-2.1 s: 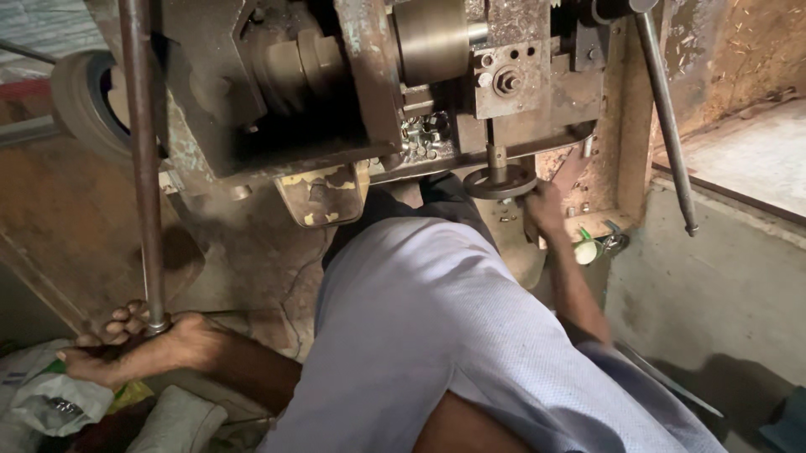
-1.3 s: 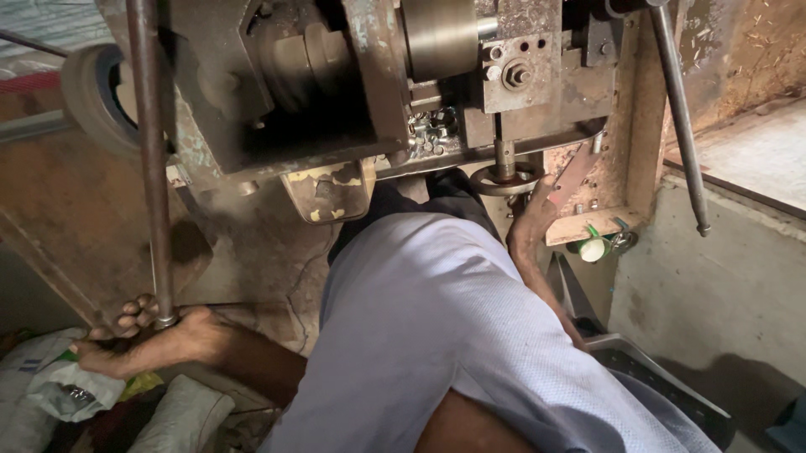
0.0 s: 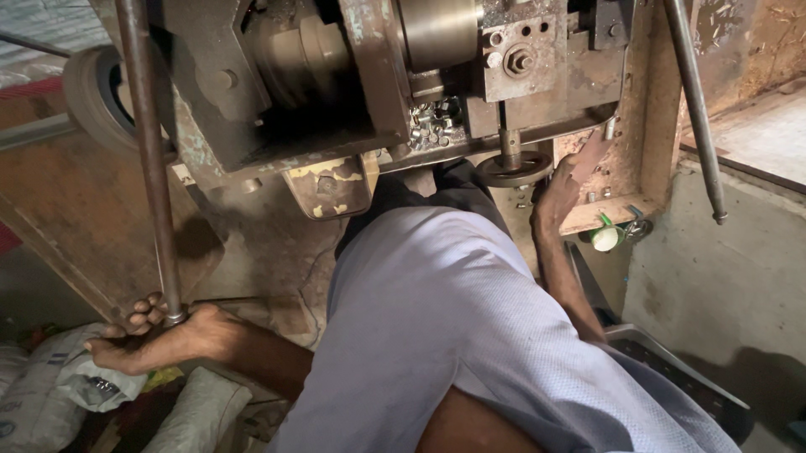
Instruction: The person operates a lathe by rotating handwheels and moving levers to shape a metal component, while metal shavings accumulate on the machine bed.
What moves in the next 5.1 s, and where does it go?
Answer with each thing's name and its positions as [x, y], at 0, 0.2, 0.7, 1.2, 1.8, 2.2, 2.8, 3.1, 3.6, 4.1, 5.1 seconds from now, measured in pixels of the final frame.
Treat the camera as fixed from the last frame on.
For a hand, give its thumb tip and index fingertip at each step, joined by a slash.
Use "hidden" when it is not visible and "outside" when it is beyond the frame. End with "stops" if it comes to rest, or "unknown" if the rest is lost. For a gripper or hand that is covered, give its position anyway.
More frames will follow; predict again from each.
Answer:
right hand: [571, 157]/[543, 188] [497, 175]/[498, 196] [487, 191]/[485, 196] [483, 187]/[484, 196] [532, 172]/[510, 185] [563, 165]/[532, 185] [536, 174]/[519, 194] [515, 184]/[508, 179] [509, 179]/[508, 178] [497, 191]/[496, 182] [563, 157]/[538, 186]

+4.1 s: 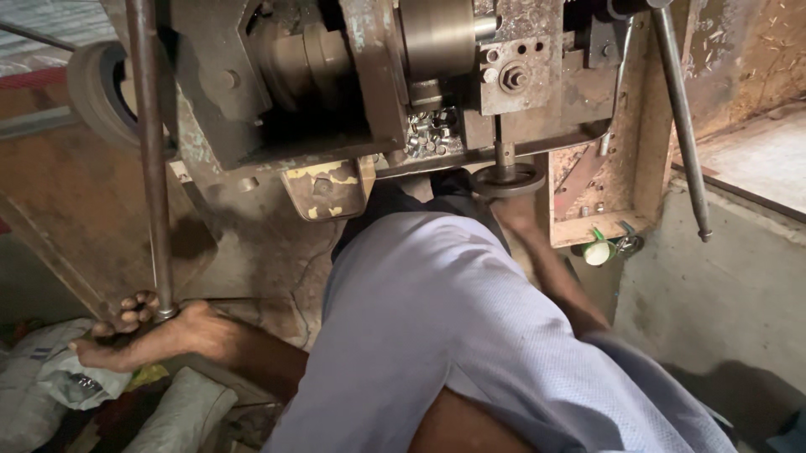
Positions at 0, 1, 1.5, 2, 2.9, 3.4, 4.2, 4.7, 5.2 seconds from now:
left hand: [73, 349]/[109, 328] [79, 347]/[114, 324] [79, 341]/[106, 320] [80, 345]/[97, 322] [78, 346]/[105, 325] [79, 347]/[108, 325] [97, 343]/[116, 322] [76, 350]/[105, 327] [80, 351]/[82, 326]
right hand: [496, 197]/[495, 189] [562, 167]/[537, 194] [529, 190]/[518, 191] [490, 193]/[490, 188] [559, 170]/[530, 184] [563, 169]/[536, 200] [504, 185]/[503, 178] [520, 187]/[512, 182] [553, 173]/[525, 173]

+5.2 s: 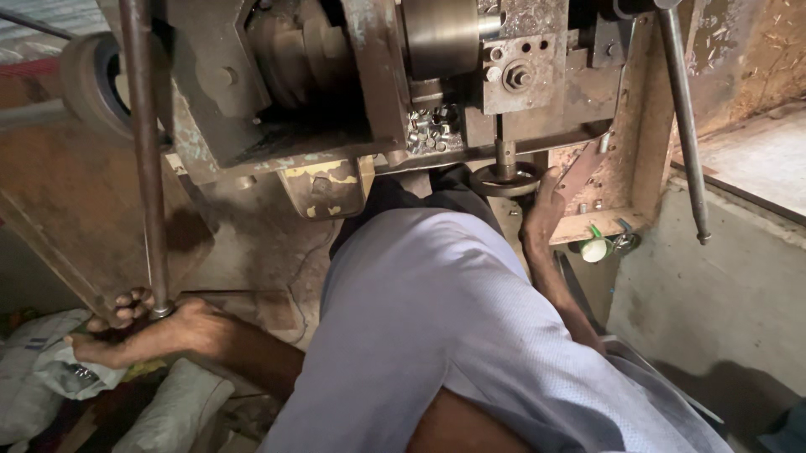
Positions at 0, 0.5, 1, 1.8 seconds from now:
long brown steel lever: [149, 159] [149, 160] [165, 170] [159, 163]
left hand: [79, 350]/[82, 326] [78, 348]/[110, 325] [84, 342]/[106, 322] [76, 349]/[103, 313]
right hand: [554, 174]/[527, 174] [564, 166]/[535, 188] [526, 191]/[519, 194] [533, 197]/[527, 203]

